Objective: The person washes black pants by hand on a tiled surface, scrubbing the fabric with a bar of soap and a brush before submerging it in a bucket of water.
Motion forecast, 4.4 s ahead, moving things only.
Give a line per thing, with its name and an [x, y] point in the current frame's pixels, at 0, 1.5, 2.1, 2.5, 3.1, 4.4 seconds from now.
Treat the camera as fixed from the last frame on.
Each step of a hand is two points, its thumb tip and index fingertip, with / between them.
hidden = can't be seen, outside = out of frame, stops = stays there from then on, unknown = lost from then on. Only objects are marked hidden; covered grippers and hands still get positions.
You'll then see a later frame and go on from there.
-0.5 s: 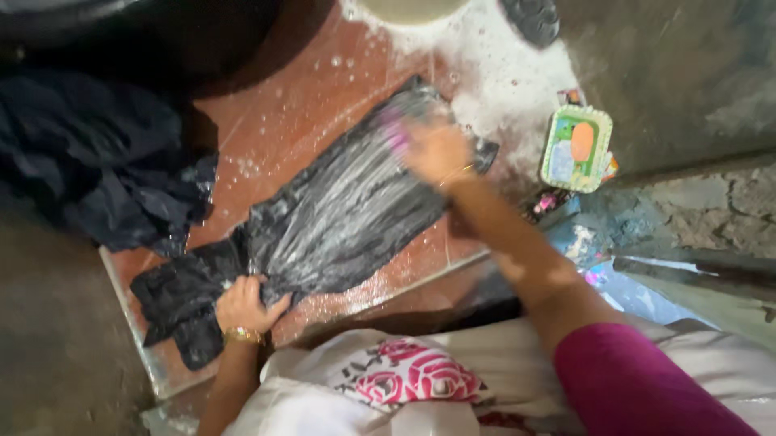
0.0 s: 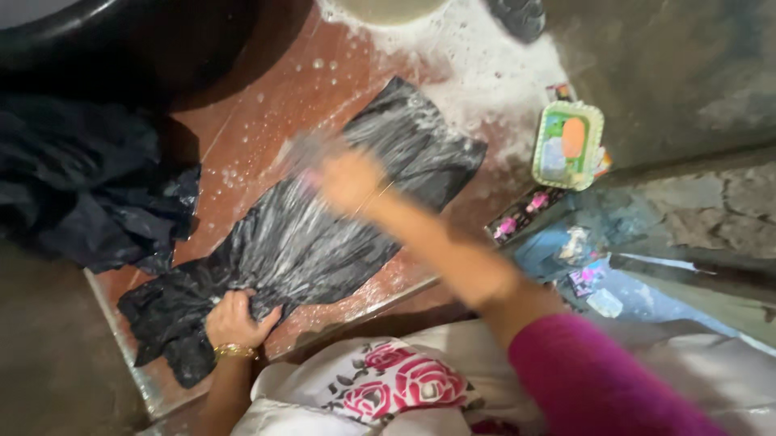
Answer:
wet black pants: [309, 236] [301, 233] [331, 201] [353, 184] [340, 193] [360, 247]
black scrub brush with purple bristles: [313, 160] [304, 270] [490, 139] [505, 167] stops
left hand: [278, 308]/[250, 298] [265, 310]/[238, 300] [228, 267]/[231, 268] [267, 160]/[237, 160] [311, 169]/[307, 158] [311, 221]/[292, 206]
right hand: [327, 190]/[318, 169] [336, 282]/[324, 258] [479, 133]/[499, 109] [431, 122]/[443, 106] [330, 164]/[338, 138] [367, 198]/[365, 184]

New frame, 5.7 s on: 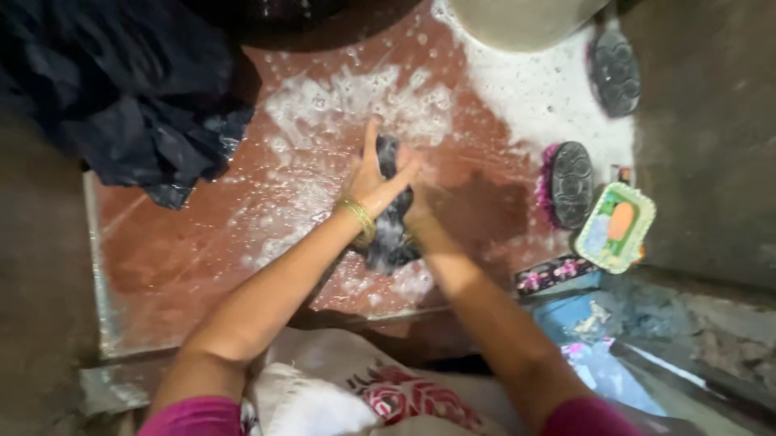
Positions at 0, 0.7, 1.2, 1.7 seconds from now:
wet black pants: [390, 208] [380, 192] [386, 181] [382, 181]
left hand: [401, 149]/[370, 121] [381, 192]/[370, 161] [384, 141]/[374, 123] [372, 179]/[373, 168]
right hand: [428, 136]/[424, 117] [394, 156]/[398, 156] [393, 150]/[393, 136] [378, 174]/[383, 173]

